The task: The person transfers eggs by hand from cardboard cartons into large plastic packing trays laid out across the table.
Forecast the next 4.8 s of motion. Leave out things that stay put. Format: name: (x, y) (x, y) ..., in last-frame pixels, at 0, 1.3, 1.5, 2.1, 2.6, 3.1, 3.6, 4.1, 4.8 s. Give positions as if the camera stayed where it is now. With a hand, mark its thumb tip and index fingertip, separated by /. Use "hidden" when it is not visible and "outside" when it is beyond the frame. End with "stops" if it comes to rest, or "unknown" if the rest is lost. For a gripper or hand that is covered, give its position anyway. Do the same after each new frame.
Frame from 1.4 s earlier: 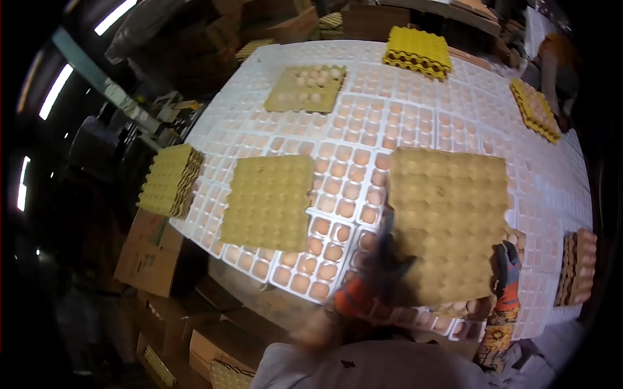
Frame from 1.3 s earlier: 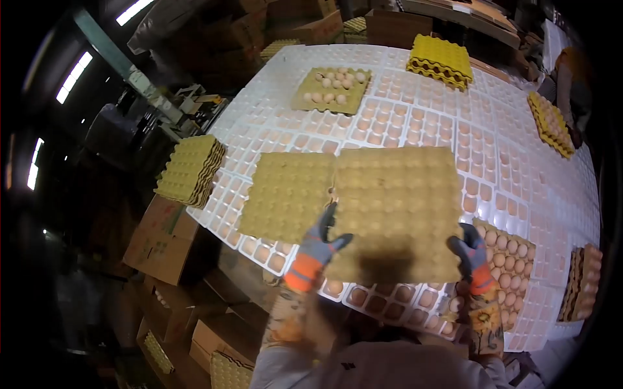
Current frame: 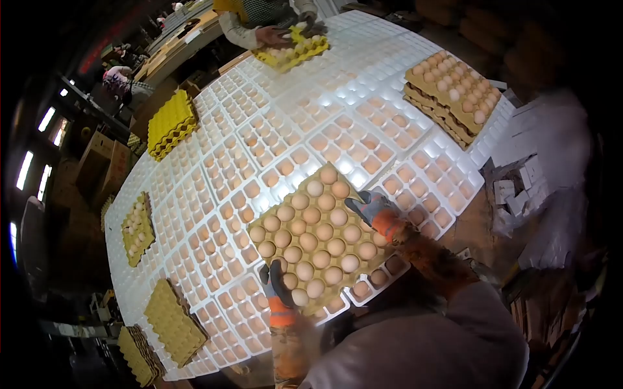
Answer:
cardboard egg tray: (319, 238) (239, 314) stops
handful of eggs: hidden (224, 348) (235, 344) (227, 312) (261, 264) hidden hidden hidden hidden
handful of eggs: hidden (287, 331) (268, 318) (256, 304) (294, 257) hidden hidden hidden hidden
handful of eggs: hidden hidden hidden hidden hidden hidden (240, 348) (232, 358) (209, 338)
handful of eggs: hidden hidden hidden hidden hidden hidden (237, 286) (248, 279) (229, 284)
left hand: (283, 272)/(274, 259) (224, 352)/(222, 342) (243, 343)/(241, 338) (251, 323)/(240, 310) (277, 267)/(269, 257) (308, 288)/(295, 277) (262, 356)/(249, 343) (227, 351)/(226, 348) (213, 342)/(211, 325)
right hand: (346, 206)/(361, 202) (278, 329)/(275, 322) (278, 329)/(266, 320) (262, 312)/(253, 297) (296, 268)/(289, 252) (308, 284)/(300, 278) (244, 295)/(232, 286) (231, 274)/(234, 271) (244, 301)/(230, 288)

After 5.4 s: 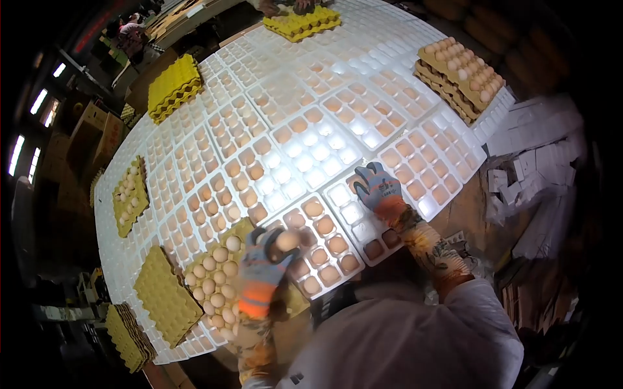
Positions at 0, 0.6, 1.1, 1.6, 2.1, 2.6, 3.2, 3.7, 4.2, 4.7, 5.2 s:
handful of eggs: (285, 241) (355, 219) hidden hidden hidden hidden hidden hidden hidden hidden hidden
handful of eggs: hidden hidden hidden (213, 341) (226, 316) (211, 293) (350, 242) (352, 152) hidden hidden hidden
handful of eggs: hidden hidden hidden (229, 255) (221, 244) (236, 263) (393, 186) hidden hidden hidden hidden
left hand: (296, 253)/(280, 232) (359, 207)/(361, 198) (258, 300)/(239, 290) (217, 346)/(210, 333) (231, 319)/(219, 306) (226, 298)/(221, 287) (356, 255)/(343, 230) (362, 160)/(352, 146) (336, 137)/(325, 123) (244, 330)/(226, 326) (223, 338)/(215, 328)
right hand: (359, 188)/(361, 173) (369, 172)/(361, 162) (315, 194)/(309, 185) (221, 246)/(222, 246) (220, 249)/(209, 235) (241, 271)/(241, 248) (389, 194)/(388, 177) (424, 195)/(424, 182) (415, 196)/(412, 184) (241, 284)/(229, 277) (198, 272)/(201, 264)

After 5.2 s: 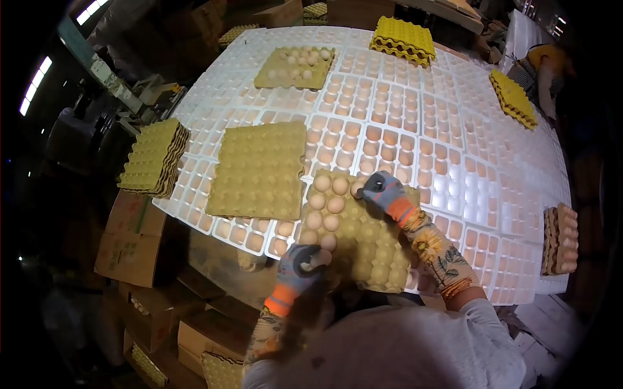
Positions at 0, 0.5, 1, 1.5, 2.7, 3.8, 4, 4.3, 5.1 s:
handful of eggs: (317, 259) (320, 237) (328, 204) (441, 203) hidden hidden hidden hidden hidden
handful of eggs: (360, 190) (340, 184) (380, 194) (464, 206) hidden hidden hidden hidden hidden
handful of eggs: hidden hidden hidden hidden hidden (279, 267) (297, 240) (314, 236) (480, 188)
handful of eggs: hidden hidden hidden hidden hidden (317, 199) (317, 199) (415, 200) (490, 200)
left hand: (317, 262)/(319, 247) (328, 252)/(329, 235) (329, 229)/(334, 218) (439, 213)/(439, 191) (357, 229)/(341, 211) (290, 260)/(288, 234) (308, 256)/(304, 234) (309, 246)/(309, 228) (483, 203)/(481, 191)
right hand: (364, 190)/(367, 186) (334, 190)/(338, 171) (384, 196)/(372, 181) (460, 211)/(468, 201) (453, 166)/(454, 155) (316, 203)/(317, 185) (316, 211)/(322, 189) (408, 208)/(411, 191) (488, 205)/(494, 195)

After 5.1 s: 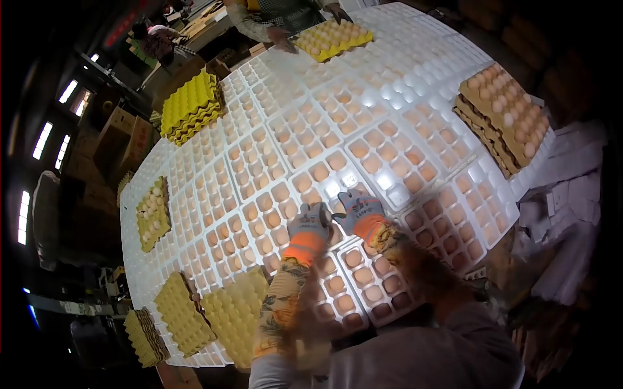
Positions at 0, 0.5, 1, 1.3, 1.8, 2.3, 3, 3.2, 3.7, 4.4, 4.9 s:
cardboard egg tray: (243, 314) (243, 314) (243, 314) (261, 315) (168, 317) (178, 322) (156, 322) (125, 347) (133, 341) hidden hidden
left hand: (327, 223)/(320, 209) (329, 173)/(328, 161) (247, 275)/(239, 265) (229, 346)/(222, 348) (185, 361)/(184, 357) (199, 355)/(199, 352) (159, 354)/(157, 354) (132, 368)/(129, 369) (133, 358)/(134, 354) (297, 356)/(283, 338) (447, 299)/(458, 268)
right hand: (339, 215)/(342, 193) (345, 178)/(338, 172) (330, 236)/(322, 210) (280, 292)/(284, 273) (191, 320)/(184, 294) (185, 317)/(181, 297) (176, 322)/(165, 303) (137, 343)/(128, 323) (151, 345)/(147, 331) (333, 364)/(335, 353) (511, 258)/(504, 249)

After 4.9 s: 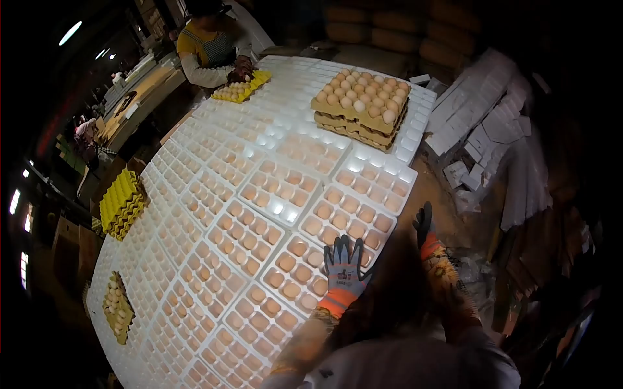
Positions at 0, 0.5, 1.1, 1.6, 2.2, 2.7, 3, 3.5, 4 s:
handful of eggs: hidden hidden hidden hidden (384, 106) (387, 113) (392, 108) (374, 117) (276, 216)
handful of eggs: hidden hidden hidden hidden (384, 83) (377, 76) (382, 67) (374, 92) (374, 93)
left hand: (373, 271)/(360, 240) (320, 147)/(306, 143) (354, 144)/(340, 138) (344, 141)/(328, 145) (403, 106)/(389, 98) (393, 109)/(384, 111) (398, 110)/(387, 103) (388, 125)/(380, 118) (294, 212)/(278, 205)
right hand: (429, 209)/(421, 208) (433, 175)/(430, 174) (400, 75)/(404, 69) (382, 82)/(386, 80) (391, 90)/(382, 87) (383, 82)/(375, 78) (380, 62)/(367, 64) (390, 102)/(378, 96) (382, 102)/(369, 92)

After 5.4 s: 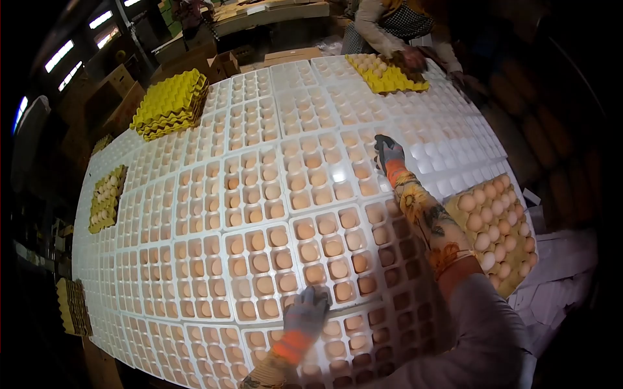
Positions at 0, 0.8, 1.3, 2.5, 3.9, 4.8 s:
stack of cardboard trays with eggs: (492, 233) (492, 233) (490, 242) (342, 302) (356, 305) (356, 305)
handful of eggs: hidden hidden hidden hidden (469, 316) (496, 286)
handful of eggs: hidden hidden hidden hidden (350, 359) (371, 292)
left hand: (328, 305)/(326, 296) (352, 170)/(344, 168) (465, 261)/(442, 252) (263, 339)/(243, 324) (373, 352)/(359, 342) (376, 306)/(372, 280)
right hand: (378, 141)/(376, 136) (532, 222)/(531, 209) (519, 213)/(504, 219) (404, 271)/(398, 267) (468, 322)/(448, 302) (498, 283)/(491, 270)

